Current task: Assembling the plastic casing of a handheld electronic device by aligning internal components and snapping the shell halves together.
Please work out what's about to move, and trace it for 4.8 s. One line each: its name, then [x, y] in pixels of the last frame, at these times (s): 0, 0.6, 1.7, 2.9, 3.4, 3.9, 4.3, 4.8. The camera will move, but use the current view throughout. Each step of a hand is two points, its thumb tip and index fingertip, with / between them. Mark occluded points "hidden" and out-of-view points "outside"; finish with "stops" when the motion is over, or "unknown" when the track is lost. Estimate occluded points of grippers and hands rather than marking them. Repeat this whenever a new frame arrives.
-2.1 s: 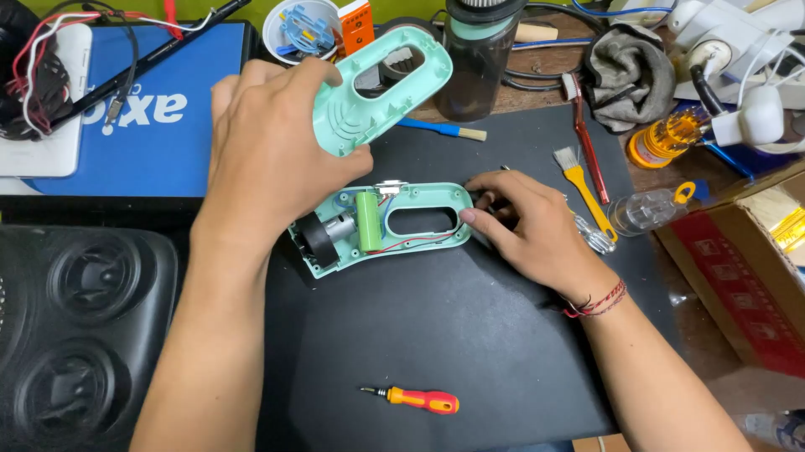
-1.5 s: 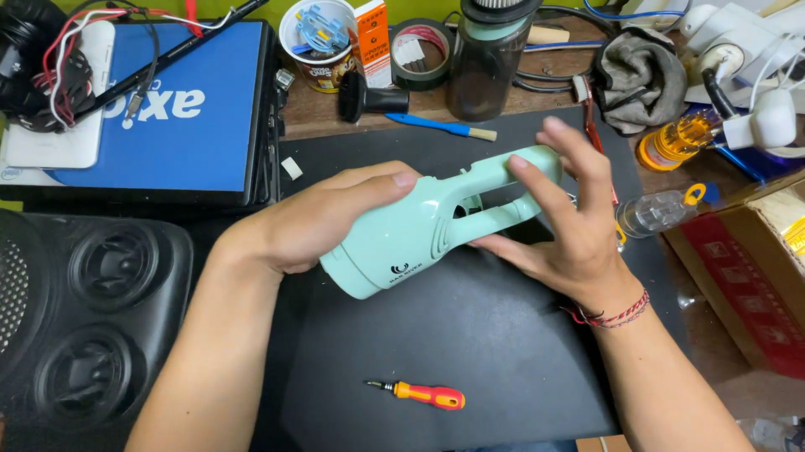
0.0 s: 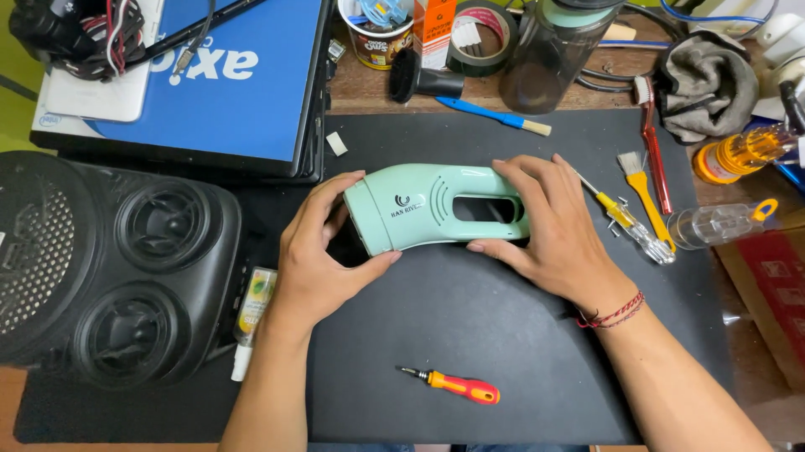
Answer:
left hand: [392, 252]/[360, 180] [393, 263]/[357, 188] [394, 258]/[364, 181] [398, 254]/[367, 180] [396, 247]/[368, 175] [400, 248]/[374, 171] [401, 247]/[380, 177] [401, 249]/[378, 182]
right hand: [471, 246]/[495, 164] [472, 254]/[496, 170] [472, 251]/[492, 172] [479, 256]/[475, 191] [480, 257]/[473, 186] [481, 253]/[476, 184] [485, 245]/[474, 183] [485, 229]/[477, 182]

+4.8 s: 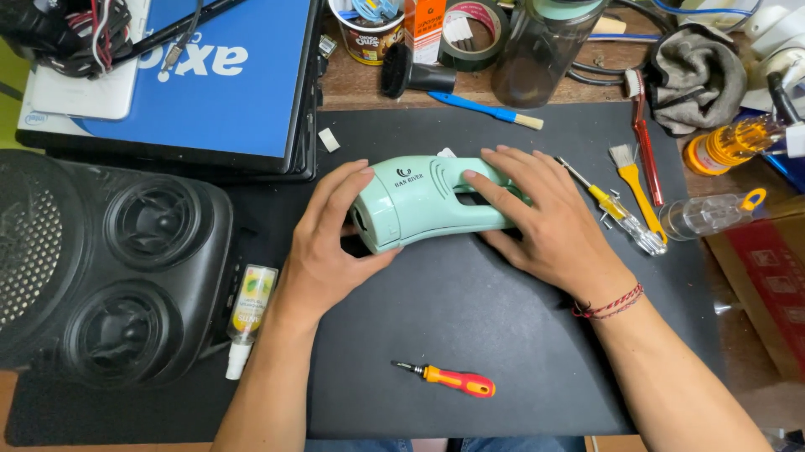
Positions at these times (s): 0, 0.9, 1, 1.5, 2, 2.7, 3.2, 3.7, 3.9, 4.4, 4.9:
mint green casing half with logo: [434, 192] [452, 193] [452, 193] [455, 191] [454, 190] [456, 187] [470, 187] [485, 219] [489, 223] [492, 256] [456, 197]
mint green casing half with motor and battery: [438, 234] [457, 240] [457, 240] [460, 239] [457, 239] [452, 243] [443, 266] [464, 303] [480, 314] [465, 325] [458, 249]
left hand: [394, 244]/[370, 176] [423, 254]/[390, 181] [421, 253]/[388, 182] [419, 253]/[393, 182] [420, 252]/[397, 184] [429, 276]/[398, 191] [422, 254]/[426, 200] [472, 284]/[440, 232] [472, 295]/[438, 192] [442, 220]/[453, 201] [393, 190]/[403, 197]
right hand: [478, 223]/[469, 175] [468, 214]/[457, 182] [452, 240]/[456, 183] [452, 243]/[457, 191] [453, 237]/[457, 193] [458, 222]/[460, 186] [469, 217]/[442, 200] [464, 266]/[485, 219] [477, 271]/[505, 227] [535, 280]/[546, 254] [482, 261]/[518, 184]

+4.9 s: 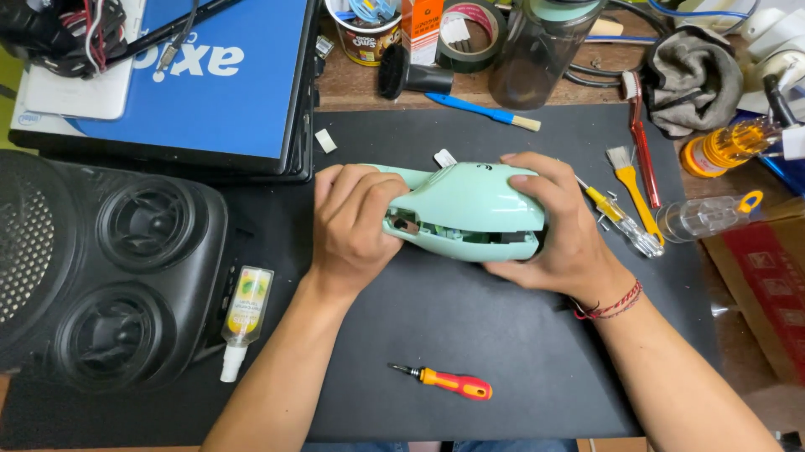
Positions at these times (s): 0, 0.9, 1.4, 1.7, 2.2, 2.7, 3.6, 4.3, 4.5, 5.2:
mint green casing half with logo: [453, 195] [441, 183] [441, 185] [445, 190] [449, 204] [463, 197] [458, 195] [454, 195] [457, 198] [449, 205]
mint green casing half with motor and battery: [455, 247] [451, 225] [448, 225] [449, 229] [451, 243] [464, 232] [488, 217] [490, 214] [491, 215] [440, 165]
left hand: [390, 188]/[401, 195] [416, 188]/[408, 188] [432, 198]/[405, 195] [428, 205]/[407, 205] [438, 253]/[412, 221] [408, 247]/[387, 172] [431, 302]/[429, 193] [441, 297]/[442, 201] [442, 307]/[448, 205] [384, 196]/[394, 174]
right hand: [479, 259]/[515, 182] [479, 224]/[489, 156] [484, 222]/[489, 155] [480, 223]/[488, 158] [478, 250]/[493, 167] [502, 225]/[525, 162] [522, 213]/[526, 139] [521, 214]/[522, 140] [524, 214]/[519, 141] [495, 225]/[530, 123]

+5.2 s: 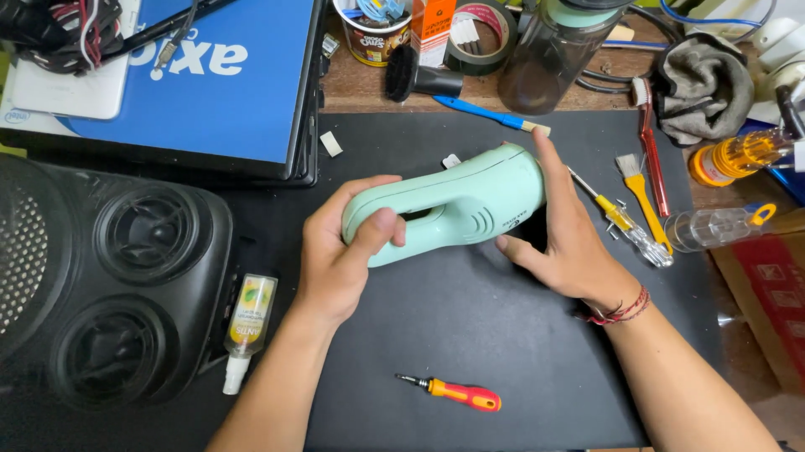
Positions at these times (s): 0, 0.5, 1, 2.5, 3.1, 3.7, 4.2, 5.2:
mint green casing half with logo: [455, 218] [464, 218] [474, 208] [466, 167] [474, 165] [473, 167] [463, 139] [418, 72]
mint green casing half with motor and battery: [447, 177] hidden hidden [468, 205] [474, 207] [470, 209] [470, 196] [456, 173]
left hand: [391, 211]/[400, 186] [362, 180]/[383, 187] [439, 271]/[414, 174] [415, 212]/[400, 140] [430, 206]/[404, 138] [424, 204]/[404, 136] [409, 184]/[388, 126] [360, 142]/[365, 105]
right hand: [501, 238]/[539, 135] [505, 231]/[511, 162] [520, 198]/[521, 148] [498, 202]/[533, 124] [500, 200]/[540, 107] [504, 197]/[544, 100] [496, 211]/[546, 100] [487, 212]/[525, 100]

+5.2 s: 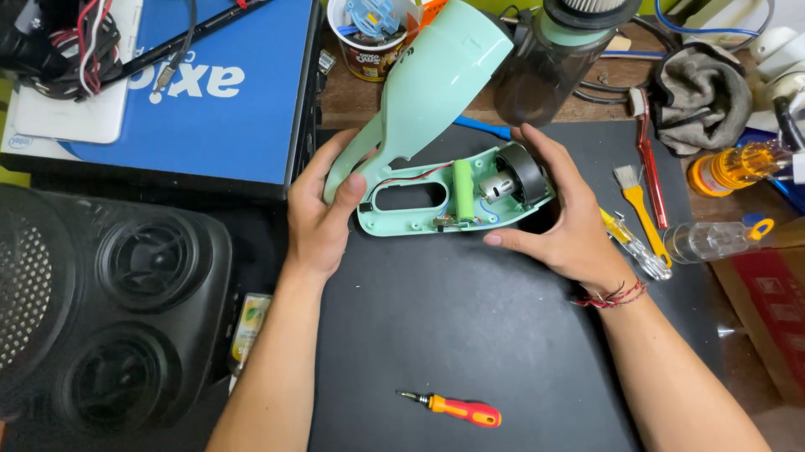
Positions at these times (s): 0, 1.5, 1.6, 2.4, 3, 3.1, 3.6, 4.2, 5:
mint green casing half with logo: [415, 100] [415, 98] [429, 112] [330, 82] [244, 66] [251, 63] [344, 72] [336, 77] [363, 81]
mint green casing half with motor and battery: [455, 198] [460, 191] [460, 191] [460, 191] [460, 191] [460, 191] [461, 193] [463, 212] [461, 241]
left hand: [358, 175]/[363, 130] [356, 174]/[361, 130] [368, 179]/[363, 133] [295, 199]/[281, 125] [250, 203]/[264, 140] [258, 205]/[273, 141] [311, 180]/[352, 149] [301, 184]/[354, 152] [323, 188]/[369, 163]
right hand: [487, 237]/[523, 126] [609, 176]/[544, 120] [610, 174]/[544, 118] [626, 168]/[583, 123] [692, 169]/[670, 143] [713, 135]/[695, 110] [505, 237]/[513, 113] [524, 240]/[516, 157] [519, 280]/[513, 184]

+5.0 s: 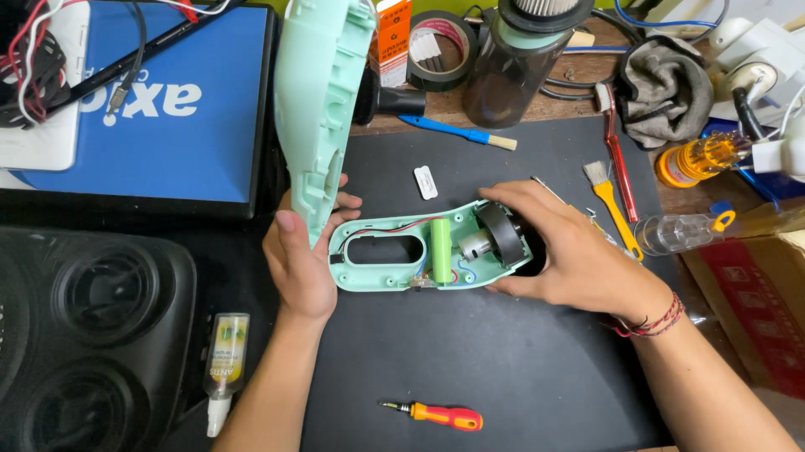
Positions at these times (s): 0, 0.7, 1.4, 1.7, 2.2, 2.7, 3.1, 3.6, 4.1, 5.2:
mint green casing half with logo: [318, 100] [302, 87] [299, 96] [301, 95] [341, 80] [386, 112] [279, 110] [255, 99] [252, 99] [272, 103]
mint green casing half with motor and battery: [430, 252] [412, 219] [412, 219] [412, 219] [412, 219] [412, 219] [412, 219] [412, 219] [437, 204] [425, 209]
small white plastic switch slider: [425, 182] [425, 182] [413, 165] [408, 159] [537, 189] [519, 209] stops
left hand: [283, 212]/[335, 179] [277, 187]/[323, 156] [263, 184]/[324, 156] [264, 184]/[324, 157] [313, 201]/[314, 144] [348, 216]/[309, 149] [211, 199]/[295, 155] [221, 191]/[293, 150] [231, 190]/[289, 143] [250, 192]/[314, 168]
right hand: [491, 287]/[478, 193] [483, 191]/[467, 120] [416, 178]/[425, 168] [408, 143]/[397, 144] [548, 175]/[546, 174] [534, 165]/[545, 139] [398, 162]/[438, 55] [377, 185]/[371, 178] [340, 250]/[337, 243] [326, 238]/[336, 240]

